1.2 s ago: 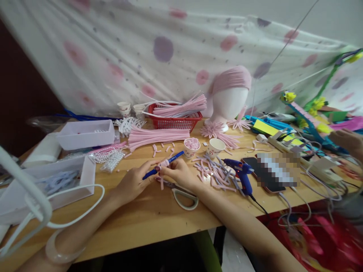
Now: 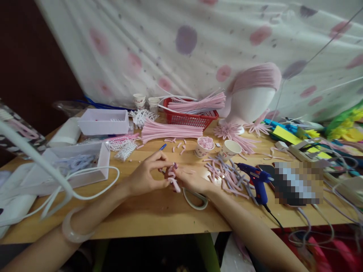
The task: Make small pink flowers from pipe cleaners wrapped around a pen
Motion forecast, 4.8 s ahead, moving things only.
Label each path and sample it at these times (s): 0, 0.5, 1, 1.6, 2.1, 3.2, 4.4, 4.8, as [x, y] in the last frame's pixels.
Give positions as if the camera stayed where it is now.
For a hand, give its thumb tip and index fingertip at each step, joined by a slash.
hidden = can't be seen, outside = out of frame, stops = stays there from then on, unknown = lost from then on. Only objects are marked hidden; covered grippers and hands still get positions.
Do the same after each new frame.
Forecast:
coiled pink pipe cleaner: [173, 178] [170, 174] [168, 176] [172, 174] [174, 170] [172, 172] [168, 167] [171, 171]
left hand: [172, 178]/[177, 172] [172, 174]/[175, 169] [169, 177]/[169, 175] [169, 169]/[170, 171] [167, 167]/[168, 166] [173, 171]/[172, 168] [171, 164]/[169, 163] [173, 169]/[171, 169]
right hand: [173, 166]/[170, 183] [171, 167]/[171, 179] [165, 182]/[172, 183] [172, 174]/[171, 175] [177, 171]/[169, 174] [174, 179]/[179, 178] [168, 175]/[173, 173] [169, 175]/[173, 169]

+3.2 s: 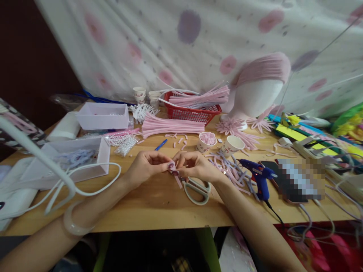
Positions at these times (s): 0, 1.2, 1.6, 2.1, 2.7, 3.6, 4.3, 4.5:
coiled pink pipe cleaner: [173, 168] [169, 163] [172, 167] [170, 170] [175, 173] [170, 163] [167, 159] [167, 163]
left hand: [174, 166]/[173, 163] [172, 160]/[170, 159] [174, 165]/[172, 164] [174, 166]/[173, 167] [175, 175]/[173, 175] [170, 156]/[169, 159] [171, 158]/[169, 162] [173, 162]/[169, 166]
right hand: [175, 175]/[180, 174] [169, 171]/[174, 169] [170, 171]/[174, 165] [168, 173]/[181, 177] [173, 167]/[181, 175] [174, 167]/[182, 177] [171, 165]/[170, 167] [176, 167]/[173, 174]

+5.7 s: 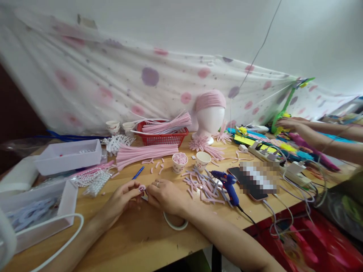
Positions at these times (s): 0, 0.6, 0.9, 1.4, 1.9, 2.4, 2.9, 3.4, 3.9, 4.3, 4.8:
coiled pink pipe cleaner: [142, 189] [141, 186] [145, 189] [145, 184] [145, 185] [143, 185] [143, 181] [151, 179] [148, 181] [147, 184] [147, 188]
left hand: [146, 188]/[145, 192] [138, 186]/[144, 184] [140, 190]/[149, 184] [140, 186]/[144, 182] [139, 187]/[143, 186] [140, 187]/[142, 186] [139, 186]/[143, 189] [148, 192]/[147, 198] [145, 192]/[143, 203] [144, 195]/[143, 204] [143, 192]/[143, 202]
right hand: [148, 196]/[151, 201] [146, 187]/[148, 187] [142, 188]/[144, 187] [145, 186]/[142, 183] [143, 188]/[144, 186] [146, 190]/[145, 188] [146, 188]/[147, 187] [150, 178]/[152, 188] [147, 182]/[150, 195] [144, 183]/[154, 204] [145, 187]/[150, 201]

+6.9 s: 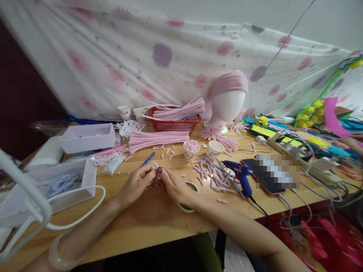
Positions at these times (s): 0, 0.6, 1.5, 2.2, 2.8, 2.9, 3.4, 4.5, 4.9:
left hand: [158, 171]/[155, 180] [156, 173]/[153, 183] [154, 170]/[156, 171] [156, 174]/[156, 180] [161, 171]/[159, 176] [160, 170]/[160, 176] [159, 173]/[160, 178] [155, 169]/[157, 174] [155, 164]/[156, 173]
right hand: [159, 170]/[158, 184] [156, 176]/[159, 187] [160, 173]/[163, 184] [160, 166]/[162, 174] [163, 165]/[163, 173] [164, 165]/[164, 173] [161, 168]/[160, 166] [158, 175]/[151, 170] [159, 171]/[156, 164]

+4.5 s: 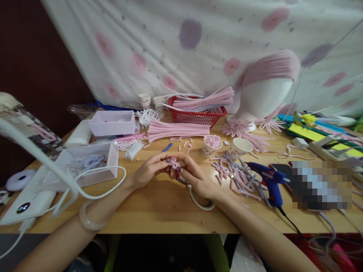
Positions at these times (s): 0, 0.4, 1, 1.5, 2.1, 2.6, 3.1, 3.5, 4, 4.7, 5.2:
left hand: [174, 161]/[176, 167] [175, 157]/[174, 165] [179, 164]/[176, 166] [177, 164]/[176, 169] [178, 168]/[176, 168] [178, 163]/[178, 166] [178, 161]/[176, 167] [178, 161]/[176, 168] [174, 166]/[178, 165] [171, 167]/[176, 166] [179, 161]/[174, 160]
right hand: [178, 168]/[170, 161] [179, 164]/[175, 157] [178, 165]/[175, 156] [178, 167]/[178, 164] [180, 159]/[181, 163] [181, 165]/[180, 161] [179, 169]/[175, 156] [175, 171]/[171, 159] [179, 166]/[180, 157] [183, 164]/[185, 157] [180, 167]/[178, 167]

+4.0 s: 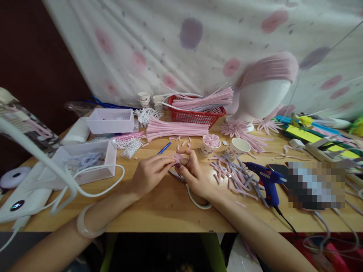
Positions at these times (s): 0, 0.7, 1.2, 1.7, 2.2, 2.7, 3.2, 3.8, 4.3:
left hand: [172, 164]/[177, 163] [170, 166]/[174, 165] [177, 160]/[173, 159] [180, 163]/[174, 163] [177, 162]/[177, 162] [178, 164]/[175, 166] [175, 164]/[175, 165] [177, 162]/[175, 168] [179, 162]/[175, 166]
right hand: [177, 165]/[179, 155] [182, 163]/[184, 156] [178, 166]/[176, 166] [179, 164]/[181, 161] [180, 162]/[180, 158] [181, 163]/[176, 164] [177, 163]/[182, 171] stops

